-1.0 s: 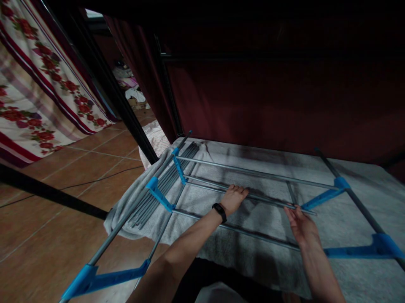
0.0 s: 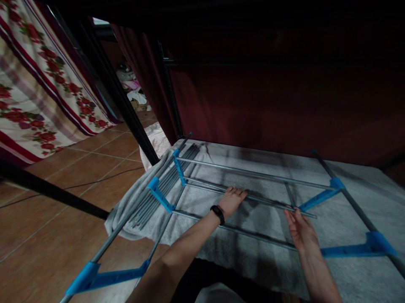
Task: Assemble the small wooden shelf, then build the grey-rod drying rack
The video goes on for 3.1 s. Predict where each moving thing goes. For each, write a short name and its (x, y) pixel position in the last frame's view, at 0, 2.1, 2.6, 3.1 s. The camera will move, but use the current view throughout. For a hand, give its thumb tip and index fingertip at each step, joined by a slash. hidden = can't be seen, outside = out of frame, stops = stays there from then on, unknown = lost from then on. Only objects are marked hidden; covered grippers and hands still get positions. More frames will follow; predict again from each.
grey-rod drying rack frame with blue connectors: (235, 210) (237, 203) (233, 200) (233, 198)
grey metal rod: (246, 195) (240, 190) (235, 188) (236, 187)
left hand: (242, 198)/(246, 196) (201, 184)/(197, 174) (292, 204)/(296, 202) (302, 206)/(301, 206)
right hand: (296, 212)/(296, 213) (295, 197)/(295, 205) (290, 200)/(290, 206) (295, 208)/(297, 209)

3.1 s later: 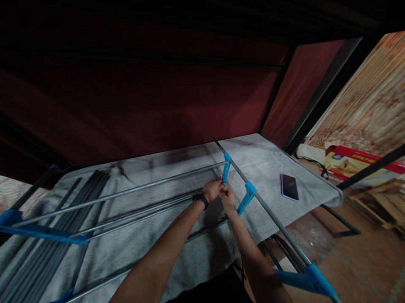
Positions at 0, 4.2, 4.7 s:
left hand: (223, 186)/(223, 186) (225, 184)/(222, 179) (223, 185)/(222, 178)
right hand: (220, 191)/(222, 190) (224, 175)/(225, 176) (223, 175)/(223, 176)

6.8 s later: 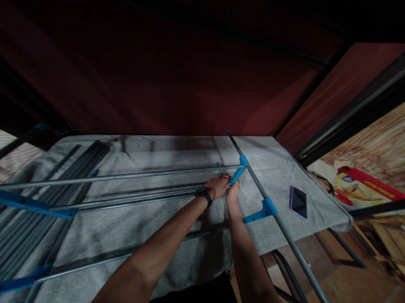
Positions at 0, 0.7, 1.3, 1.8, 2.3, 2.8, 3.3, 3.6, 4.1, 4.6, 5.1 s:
grey-rod drying rack frame with blue connectors: (168, 206) (164, 221) (169, 217) (172, 216) (170, 217) (170, 218) (174, 217) (175, 218) (174, 220) (167, 213) (167, 212)
grey metal rod: (158, 193) (169, 194) (172, 194) (174, 194) (178, 192) (177, 193) (183, 192) (184, 193) (185, 194) (168, 194) (163, 193)
left hand: (228, 187)/(229, 184) (107, 226)/(110, 217) (63, 215)/(68, 211) (74, 229)/(75, 219) (76, 224)/(77, 221) unknown

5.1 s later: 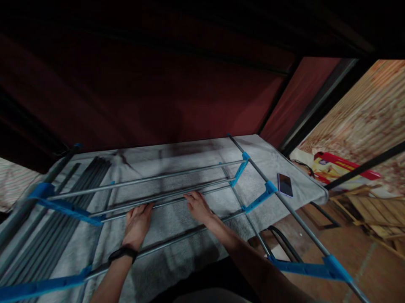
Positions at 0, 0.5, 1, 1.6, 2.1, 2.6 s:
grey-rod drying rack frame with blue connectors: (177, 210) (175, 210) (171, 211) (169, 212) (168, 215) (174, 216)
left hand: (150, 211)/(155, 204) (150, 208)/(154, 204) (144, 212)/(150, 208) (144, 214)/(150, 210) (142, 216)/(148, 211) (144, 220)/(149, 215)
right hand: (189, 204)/(183, 198) (233, 190)/(232, 184) (231, 189)/(228, 186) (227, 188)/(228, 185) (225, 189)/(228, 186) (222, 193)/(222, 187)

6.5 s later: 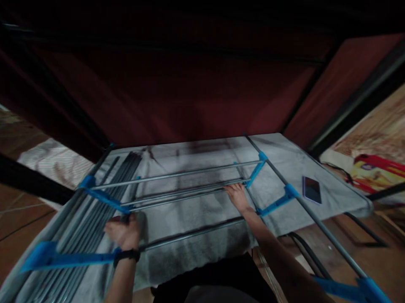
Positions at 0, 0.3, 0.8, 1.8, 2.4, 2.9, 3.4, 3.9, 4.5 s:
left hand: (133, 214)/(126, 211) (156, 208)/(158, 201) stops
right hand: (227, 192)/(222, 190) (227, 191)/(222, 188) (250, 193)/(249, 188) (248, 189)/(248, 187) stops

